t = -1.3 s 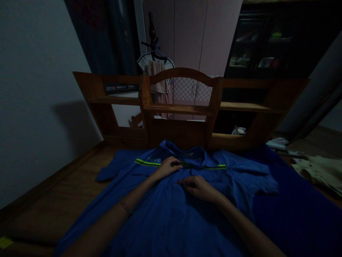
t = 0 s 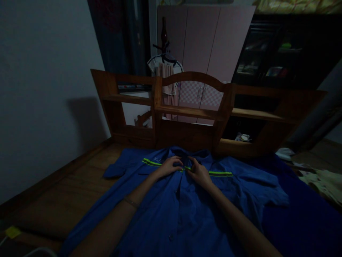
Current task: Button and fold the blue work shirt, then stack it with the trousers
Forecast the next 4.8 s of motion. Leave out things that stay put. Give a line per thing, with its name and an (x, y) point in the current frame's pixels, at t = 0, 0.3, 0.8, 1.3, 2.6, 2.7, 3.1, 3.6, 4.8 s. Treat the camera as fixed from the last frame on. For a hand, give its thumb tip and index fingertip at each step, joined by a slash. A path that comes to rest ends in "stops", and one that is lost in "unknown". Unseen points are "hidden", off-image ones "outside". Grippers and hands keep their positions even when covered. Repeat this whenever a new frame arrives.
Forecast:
blue work shirt: (181, 202) (181, 203) (182, 205) (181, 206) (182, 208) stops
right hand: (188, 171)/(189, 159) (189, 168)/(187, 168) (191, 166)/(188, 165) (189, 167)/(185, 165) stops

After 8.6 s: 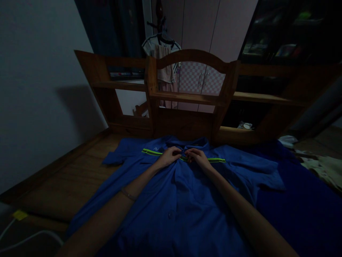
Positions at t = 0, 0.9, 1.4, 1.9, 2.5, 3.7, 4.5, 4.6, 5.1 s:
blue work shirt: (179, 195) (180, 187) (177, 191) (183, 182) (182, 183) (182, 182) (184, 184) stops
left hand: (181, 156)/(183, 153) (178, 152)/(182, 148) (147, 147)/(145, 145) (147, 126)/(147, 125) (179, 157)/(181, 156) (180, 159)/(183, 159) (186, 159)/(184, 160) (186, 160)/(183, 160) (184, 161)/(181, 158)
right hand: (187, 152)/(186, 154) (194, 153)/(192, 152) (254, 165)/(251, 161) (262, 129)/(264, 125) (191, 163)/(188, 165) (189, 161)/(184, 159) (187, 162)/(187, 161) stops

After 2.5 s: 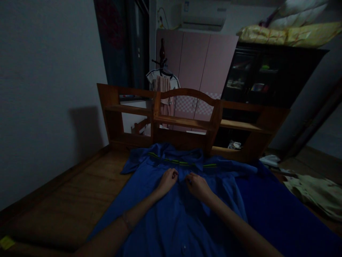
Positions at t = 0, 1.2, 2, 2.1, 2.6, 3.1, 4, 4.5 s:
left hand: (177, 175)/(179, 174) (179, 177)/(181, 177) (184, 177)/(182, 178) stops

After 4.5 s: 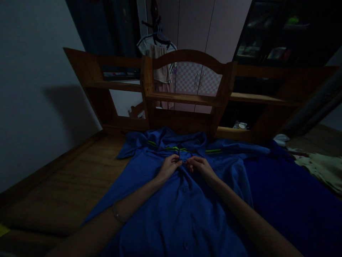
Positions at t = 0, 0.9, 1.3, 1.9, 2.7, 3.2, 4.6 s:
right hand: (189, 160)/(187, 163) (187, 163)/(187, 159) (188, 163)/(187, 159) (187, 163)/(186, 159) (186, 166)/(186, 160) stops

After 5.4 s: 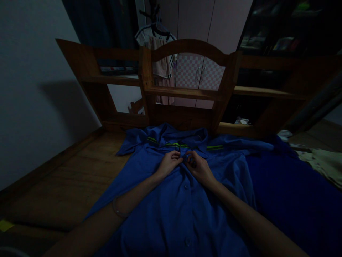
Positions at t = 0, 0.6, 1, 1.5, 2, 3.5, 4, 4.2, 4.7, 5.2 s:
blue work shirt: (185, 189) (185, 190) (186, 191) (183, 192) (182, 192) (184, 197) (186, 198) (185, 198) (184, 201) (194, 193)
left hand: (184, 159)/(183, 156) (185, 158)/(183, 156) (185, 158)/(182, 157) (181, 155)/(180, 157) (177, 148)/(180, 158) (93, 202)/(94, 195) unknown
right hand: (187, 163)/(186, 155) (187, 163)/(186, 155) (207, 152)/(204, 150) unknown

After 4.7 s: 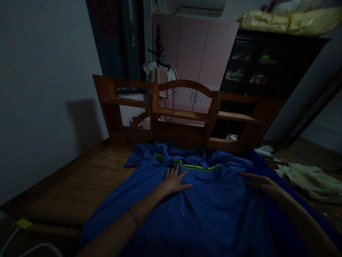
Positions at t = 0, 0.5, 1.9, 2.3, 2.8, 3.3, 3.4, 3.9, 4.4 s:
blue work shirt: (182, 201) (190, 196) (192, 194) (188, 190) (189, 190) (189, 192) stops
left hand: (192, 187)/(187, 170) (192, 166)/(184, 153) (190, 177)/(191, 177) (187, 173)/(189, 173) (186, 176)/(189, 174) (187, 178)/(189, 175) (188, 178)/(189, 175) (190, 173)/(189, 174) (191, 175)/(188, 173)
right hand: (248, 180)/(240, 173) (238, 163)/(233, 158) (203, 183)/(198, 175) (194, 172)/(190, 171) (193, 174)/(191, 174) (192, 177)/(192, 175) stops

